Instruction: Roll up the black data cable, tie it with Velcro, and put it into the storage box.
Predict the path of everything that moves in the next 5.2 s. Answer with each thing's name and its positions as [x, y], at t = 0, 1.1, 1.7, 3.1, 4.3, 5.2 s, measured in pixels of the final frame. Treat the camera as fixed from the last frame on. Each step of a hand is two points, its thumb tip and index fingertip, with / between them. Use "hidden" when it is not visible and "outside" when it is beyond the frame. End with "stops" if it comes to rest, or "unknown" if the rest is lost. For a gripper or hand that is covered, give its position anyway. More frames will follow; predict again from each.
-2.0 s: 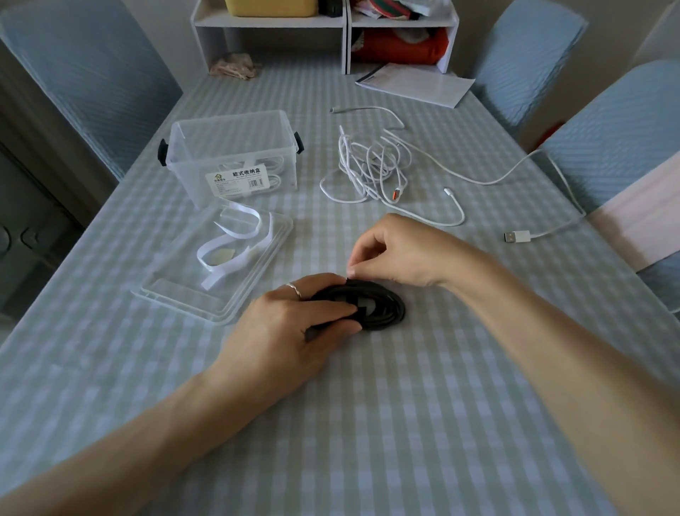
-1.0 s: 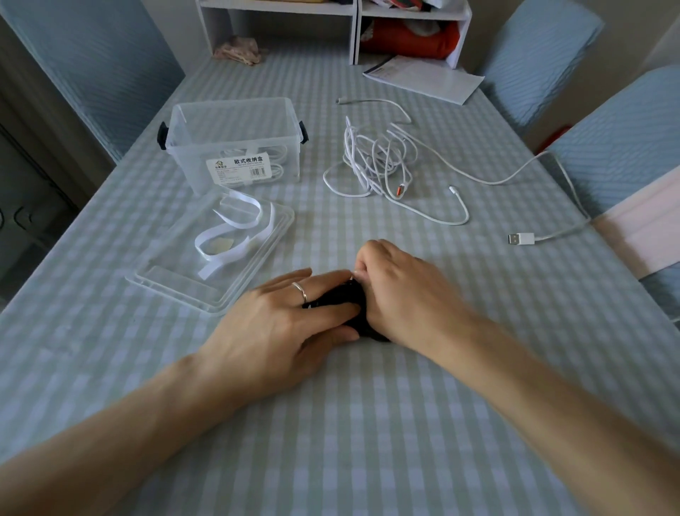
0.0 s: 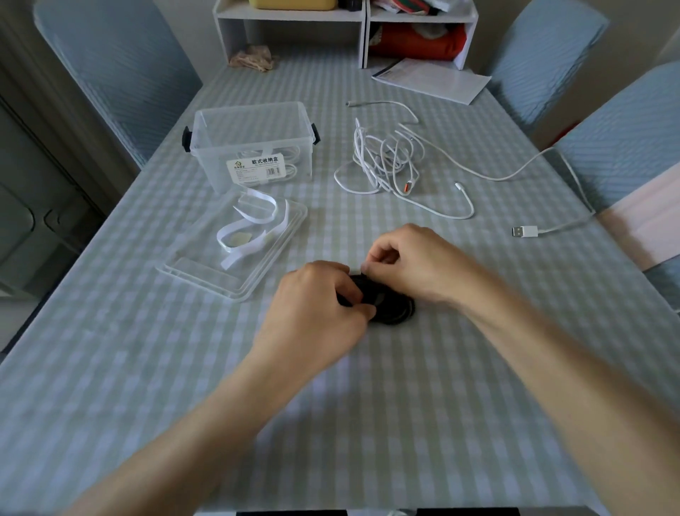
coiled black data cable with Velcro tie: [374, 298] [379, 313] [379, 314] [374, 320] [365, 324] [360, 327]
left hand: [368, 302]/[363, 298] [372, 289]/[374, 294] [360, 307]/[360, 308] [357, 300]/[341, 317] [357, 309]/[361, 313] [349, 314]/[358, 324]
right hand: [363, 265]/[371, 273] [377, 280]/[381, 297] [378, 277]/[380, 296] [376, 342]/[383, 331] [358, 304]/[362, 305] [368, 287]/[372, 304]

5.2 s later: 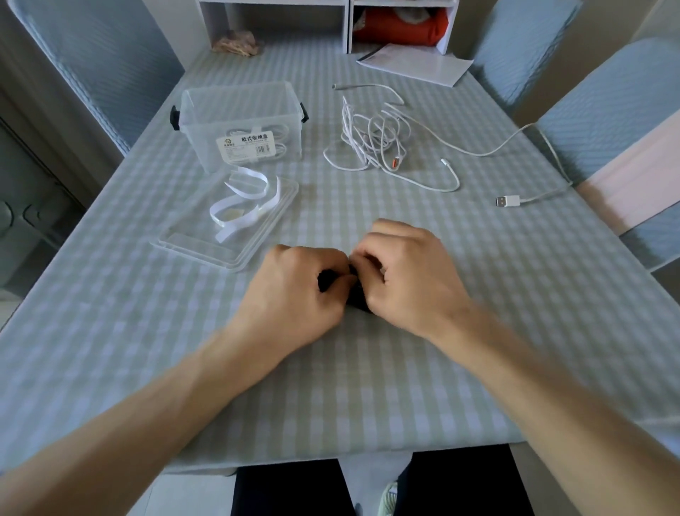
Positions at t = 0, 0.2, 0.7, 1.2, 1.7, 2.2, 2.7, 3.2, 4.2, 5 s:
coiled black data cable with Velcro tie: [354, 288] [348, 292] [352, 295] [348, 288] [342, 286] [340, 288] [326, 293] [327, 294] [333, 284] [333, 288]
left hand: [343, 275]/[352, 286] [342, 277]/[352, 279] [337, 277]/[338, 285] [346, 265]/[347, 266] [334, 274]/[343, 270] [331, 276]/[345, 274] [316, 278]/[339, 267] [321, 294]/[314, 262] [324, 285]/[312, 259] [325, 285]/[333, 279]
right hand: [360, 250]/[364, 267] [361, 257]/[369, 275] [360, 268]/[358, 278] [360, 263]/[360, 274] [353, 281]/[348, 266] [355, 281]/[354, 282] [333, 301]/[334, 301] [329, 279]/[339, 285] [321, 278]/[345, 257] [330, 281]/[363, 260]

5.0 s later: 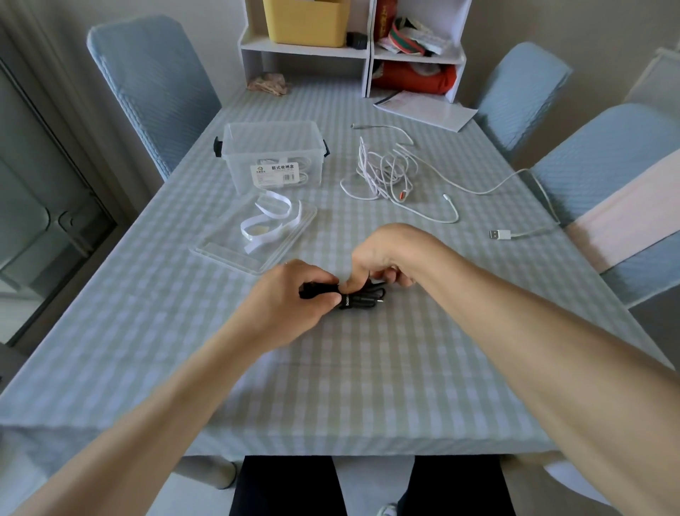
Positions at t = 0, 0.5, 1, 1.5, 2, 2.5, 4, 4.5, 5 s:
coiled black data cable with Velcro tie: [343, 297] [338, 300] [336, 299] [344, 301] [340, 297] [340, 302] [343, 241] [341, 254] [350, 248]
left hand: [336, 293]/[343, 289] [338, 309]/[346, 287] [343, 312]/[353, 287] [338, 300]/[347, 299] [336, 295]/[336, 292] [337, 305]/[333, 284] [330, 215]/[342, 219] [341, 217]/[321, 255] [348, 213]/[338, 253]
right hand: [340, 291]/[370, 274] [339, 296]/[354, 281] [347, 303]/[348, 300] [337, 278]/[346, 285] [327, 282]/[344, 283] [327, 295]/[343, 288] [345, 234]/[350, 242] [342, 243]/[345, 253] [350, 237]/[351, 242]

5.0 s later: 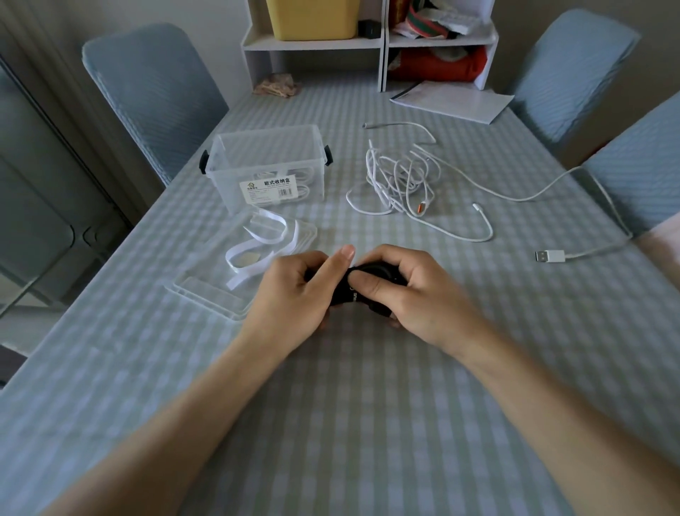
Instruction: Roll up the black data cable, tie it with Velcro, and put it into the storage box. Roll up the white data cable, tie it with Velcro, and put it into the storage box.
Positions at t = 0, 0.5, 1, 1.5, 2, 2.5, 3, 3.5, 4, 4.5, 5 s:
coiled black data cable with Velcro tie: [350, 286] [346, 275] [349, 272] [358, 248] [341, 235] [263, 183] [259, 131] [285, 163] stops
white USB data cable: [532, 198] [532, 198] [532, 198] [532, 198] [532, 198] [532, 198] [532, 198] [532, 198] [532, 198] [535, 197] [570, 205]
left hand: [345, 243]/[336, 291] [330, 232]/[334, 275] [327, 247]/[339, 264] [315, 249]/[324, 229] [294, 234]/[308, 226] [212, 175]/[229, 164] [229, 120]/[242, 120] [261, 143]/[271, 149] [367, 203]/[372, 204] [458, 266]/[472, 264] [494, 312]/[500, 312]
right hand: [348, 273]/[351, 279] [367, 258]/[357, 263] [366, 275]/[361, 255] [393, 244]/[386, 229] [381, 230]/[375, 216] [334, 178]/[328, 179] [320, 134]/[318, 139] [330, 149]/[328, 149] [439, 210]/[436, 204] [556, 289]/[540, 271] [504, 300]/[506, 292]

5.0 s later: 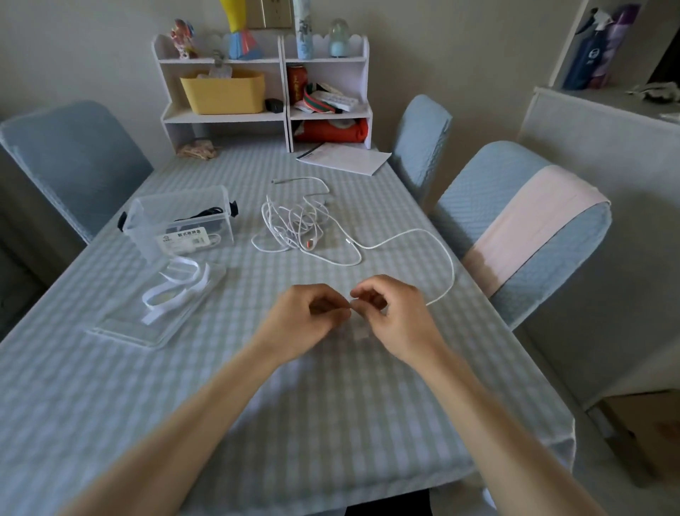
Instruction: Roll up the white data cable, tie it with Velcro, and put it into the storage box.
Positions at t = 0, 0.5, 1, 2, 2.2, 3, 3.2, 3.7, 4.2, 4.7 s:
white USB data cable: [402, 234] [412, 237] [399, 272] [326, 264] [317, 260] [298, 269] [293, 271] [301, 282] stops
left hand: [347, 312]/[349, 311] [358, 343]/[351, 338] [270, 313]/[270, 320] [220, 260]/[227, 262] [236, 264]/[237, 266] [226, 254]/[236, 270] [218, 258]/[229, 269] [258, 268]/[267, 288] [260, 270]/[264, 292] [256, 271]/[255, 298]
right hand: [354, 303]/[354, 297] [373, 339]/[374, 338] [305, 300]/[310, 314] [277, 296]/[293, 312] [265, 276]/[275, 290] [275, 260]/[274, 287] [269, 269]/[280, 294] [288, 274]/[301, 301] [289, 288]/[303, 299] [297, 287]/[296, 286]

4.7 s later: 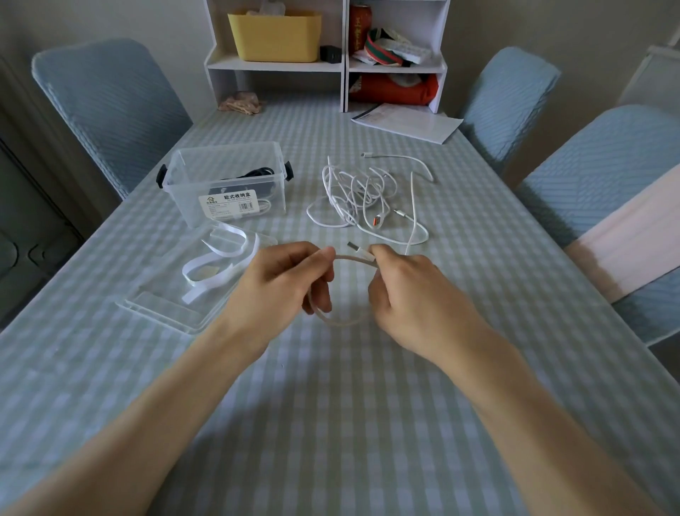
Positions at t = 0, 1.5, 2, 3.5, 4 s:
white USB data cable: [365, 264] [345, 284] [348, 282] [351, 259] [335, 272]
left hand: [327, 250]/[325, 286] [327, 240]/[347, 272] [322, 244]/[344, 276] [328, 245]/[338, 268] [313, 215]/[299, 262]
right hand: [376, 275]/[373, 274] [345, 257]/[366, 295] [361, 245]/[361, 276] [378, 230]/[385, 265] [339, 255]/[333, 281]

